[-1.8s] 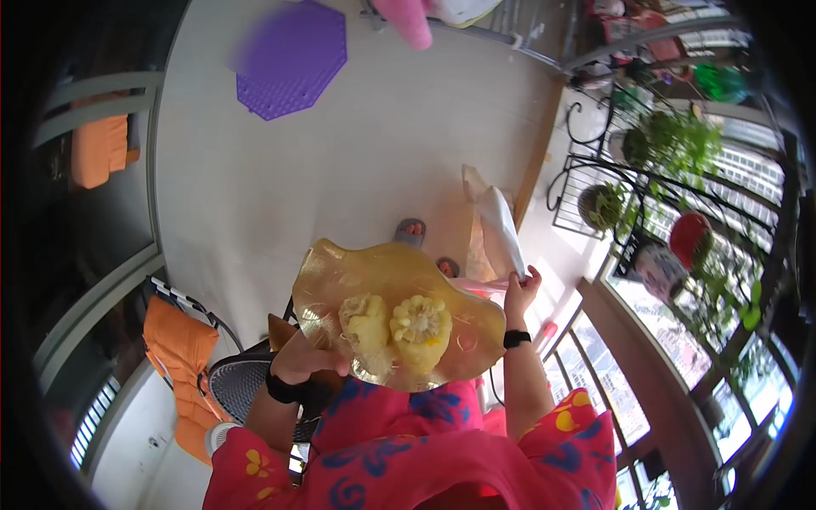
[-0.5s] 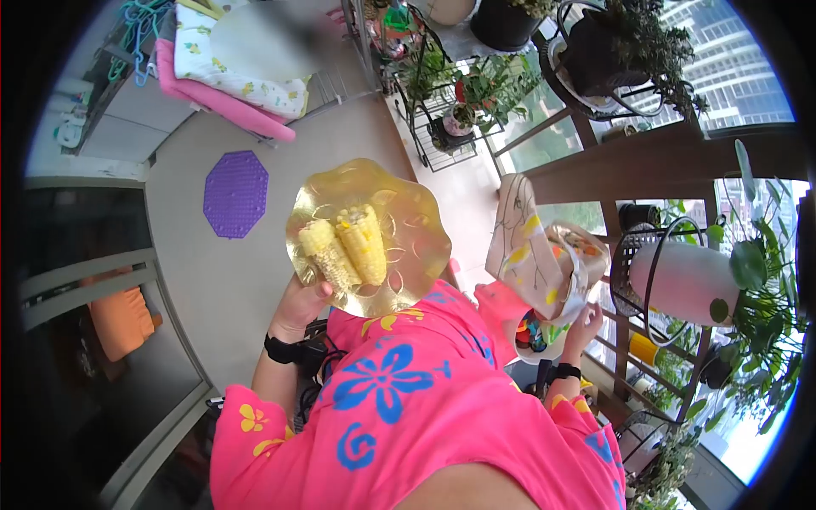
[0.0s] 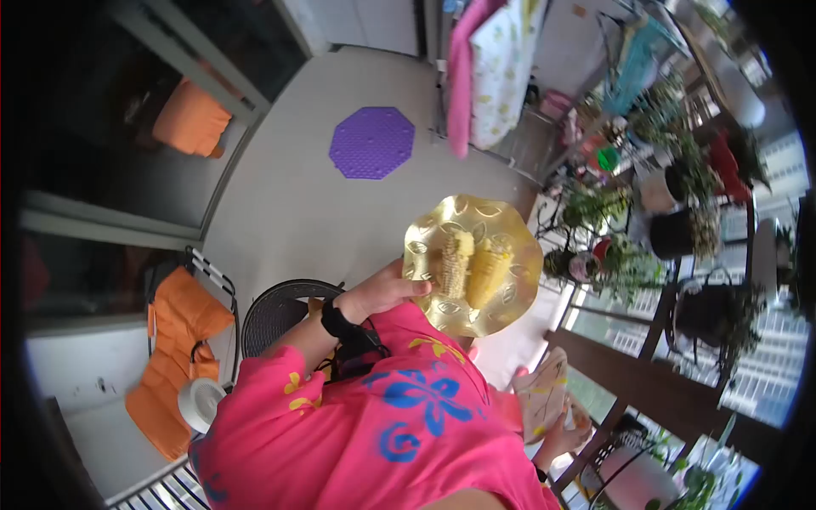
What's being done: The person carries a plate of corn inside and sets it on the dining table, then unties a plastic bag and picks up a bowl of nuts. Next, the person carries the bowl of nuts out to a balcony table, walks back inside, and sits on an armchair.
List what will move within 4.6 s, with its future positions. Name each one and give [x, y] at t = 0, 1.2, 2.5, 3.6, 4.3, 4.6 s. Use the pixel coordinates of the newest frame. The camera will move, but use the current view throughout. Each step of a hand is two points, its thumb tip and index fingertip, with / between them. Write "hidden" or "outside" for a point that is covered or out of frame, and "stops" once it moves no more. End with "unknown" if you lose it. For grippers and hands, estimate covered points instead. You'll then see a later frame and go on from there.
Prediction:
gold scalloped plate with corn: [472, 264] [212, 122] [123, 128] [99, 146] [92, 151] [92, 147]
left hand: [430, 282]/[445, 255] [194, 139]/[206, 137] [112, 141]/[121, 137] [94, 156]/[99, 153] [87, 158]/[92, 156] [87, 152]/[92, 152]
right hand: [565, 411]/[590, 420] [230, 88]/[230, 97] [129, 111]/[130, 115] [102, 134]/[103, 136] [95, 141]/[97, 143] [95, 138]/[96, 139]

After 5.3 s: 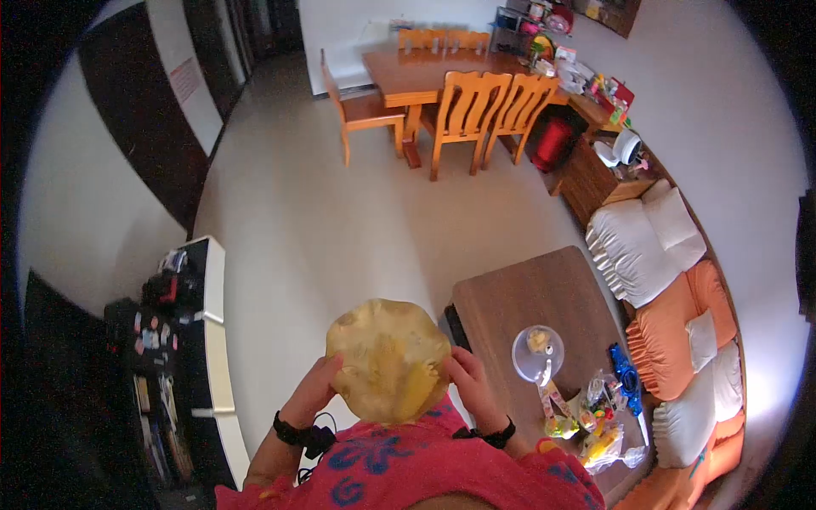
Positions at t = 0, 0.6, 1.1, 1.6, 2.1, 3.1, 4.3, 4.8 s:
gold scalloped plate with corn: [388, 361] [387, 154] [338, 103] [316, 64] [294, 54] [337, 26] [444, 1] [481, 9]
left hand: [338, 350]/[359, 353] [354, 140]/[368, 154] [315, 95]/[325, 105] [298, 59]/[306, 67] [283, 51]/[288, 57] [334, 21]/[337, 27] [446, 2]/[448, 6] [478, 13]/[477, 17]
right hand: [444, 359]/[436, 355] [425, 142]/[421, 145] [362, 94]/[360, 99] [335, 56]/[334, 58] [307, 48]/[307, 50] [342, 26]/[342, 28] [445, 7]/[447, 9] [478, 14]/[479, 16]

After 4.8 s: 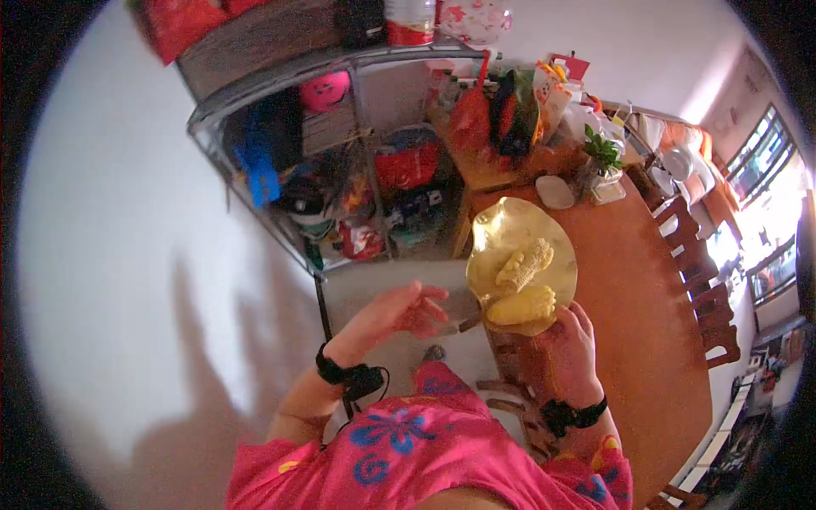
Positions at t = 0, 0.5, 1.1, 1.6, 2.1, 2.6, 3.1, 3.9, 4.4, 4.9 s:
gold scalloped plate with corn: [522, 265] [537, 205] [550, 284] [553, 286] [554, 272] [552, 263] stops
red plastic bag: [471, 121] [471, 121] [471, 121] [474, 119] [478, 123] [478, 128] [475, 126] [494, 131] [480, 143] [494, 199]
left hand: [416, 280]/[443, 295] [454, 162]/[459, 175] [478, 75]/[478, 70] [482, 74]/[479, 70] [481, 80]/[476, 76] [483, 82]/[480, 76] [471, 85]/[472, 84] [495, 77]/[499, 81] [480, 102]/[483, 106] [516, 143]/[520, 148]
right hand: [563, 302]/[553, 292] [554, 227]/[550, 225] [555, 315]/[556, 310] [561, 312]/[562, 311] [562, 297]/[563, 299] [526, 118]/[527, 117] [480, 74]/[481, 76] [504, 50]/[501, 57] [497, 72]/[499, 78] [507, 164]/[511, 160]

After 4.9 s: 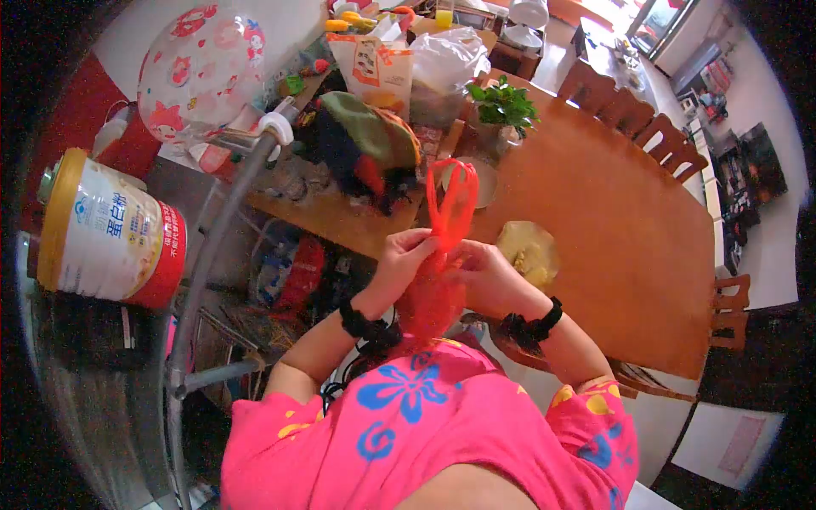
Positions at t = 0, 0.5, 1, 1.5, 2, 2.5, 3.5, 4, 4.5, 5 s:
gold scalloped plate with corn: [528, 252] [528, 252] [528, 252] [528, 252] [528, 252] [559, 227] [566, 227] stops
red plastic bag: [436, 274] [474, 257] [468, 262] [470, 264] [468, 248] [466, 246] [486, 250] [483, 251] [493, 247] [499, 244]
left hand: [437, 237]/[443, 234] [480, 223]/[483, 221] [461, 245]/[458, 236] [467, 241]/[466, 232] [461, 234]/[461, 223] [457, 241]/[461, 228] [477, 243]/[479, 234] [472, 243]/[469, 238] [482, 242]/[487, 229] [489, 241]/[489, 229]
right hand: [448, 275]/[444, 258] [547, 250]/[551, 246] [477, 259]/[476, 249] [518, 234]/[517, 226] [552, 260]/[554, 262] [574, 221]/[582, 215] [499, 238]/[500, 227] [507, 246]/[509, 242] [518, 242]/[523, 234] [537, 228]/[539, 229]

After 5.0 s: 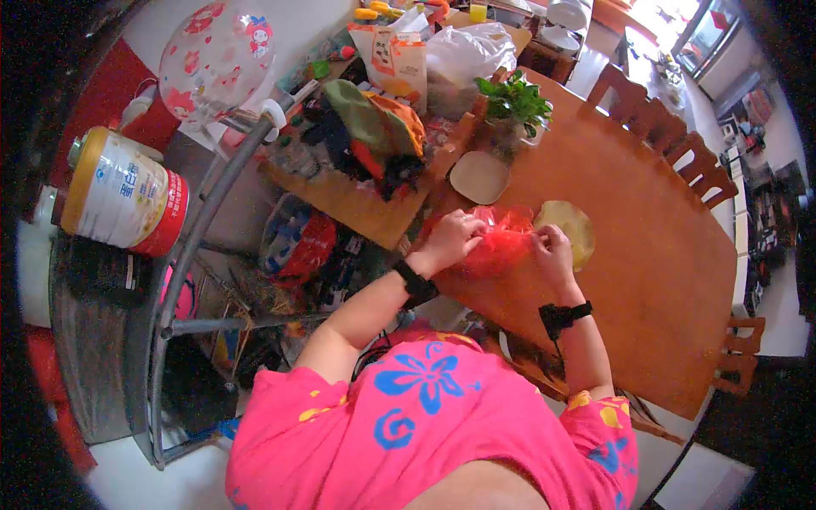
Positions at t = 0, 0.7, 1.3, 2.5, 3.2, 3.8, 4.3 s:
red plastic bag: [492, 242] [501, 243] [496, 250] [503, 254] [504, 256] [507, 260] [509, 262]
clear plastic bag of nuts: hidden hidden [490, 253] [498, 253] [504, 256] stops
left hand: [479, 237]/[482, 225] [464, 234]/[454, 236] [465, 259]/[476, 228] [504, 245]/[503, 253] [500, 246]/[500, 250] [487, 224]/[483, 223] [501, 239]/[496, 236]
right hand: [534, 231]/[536, 232] [571, 223]/[571, 220] [520, 259]/[532, 245] [515, 232]/[509, 238] [510, 251]/[506, 247] [517, 259]/[519, 253] [489, 245]/[484, 237]

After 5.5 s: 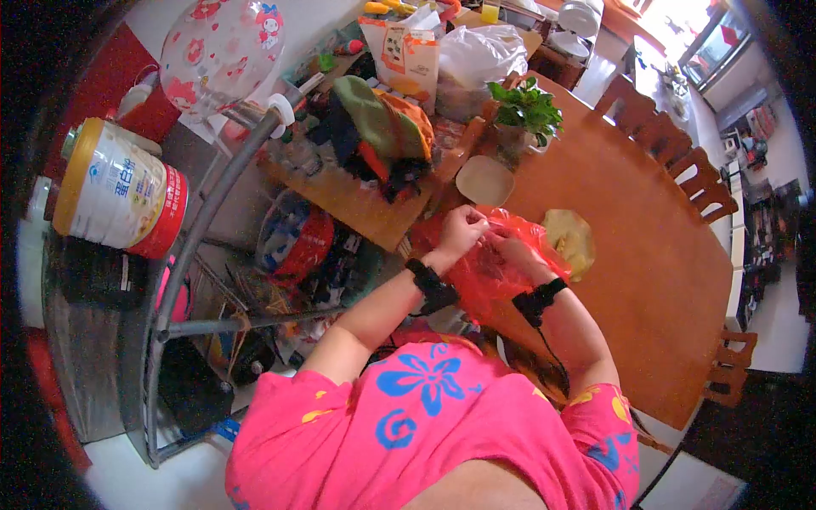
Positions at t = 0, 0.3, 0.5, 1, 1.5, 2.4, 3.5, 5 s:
red plastic bag: [491, 260] [490, 250] [484, 253] [470, 245] [481, 249] [487, 257] [474, 247] [493, 258]
clear plastic bag of nuts: [488, 250] [494, 250] [498, 258] [494, 263] [495, 260] [493, 270] [487, 262] [505, 275]
handful of brown nuts: hidden [518, 217] [498, 177] [479, 180] stops
left hand: [486, 217]/[484, 218] [480, 217]/[477, 217] [491, 234]/[486, 235] [485, 247]/[482, 248] [486, 242]/[484, 244] [488, 243]/[486, 243] [475, 237]/[470, 238] [495, 289]/[485, 261]
right hand: [487, 227]/[479, 237] [506, 194]/[502, 208] [490, 148]/[488, 163] [473, 180]/[479, 170] [498, 158]/[494, 160] [475, 258]/[476, 255] [477, 164]/[478, 171] [529, 255]/[530, 251]

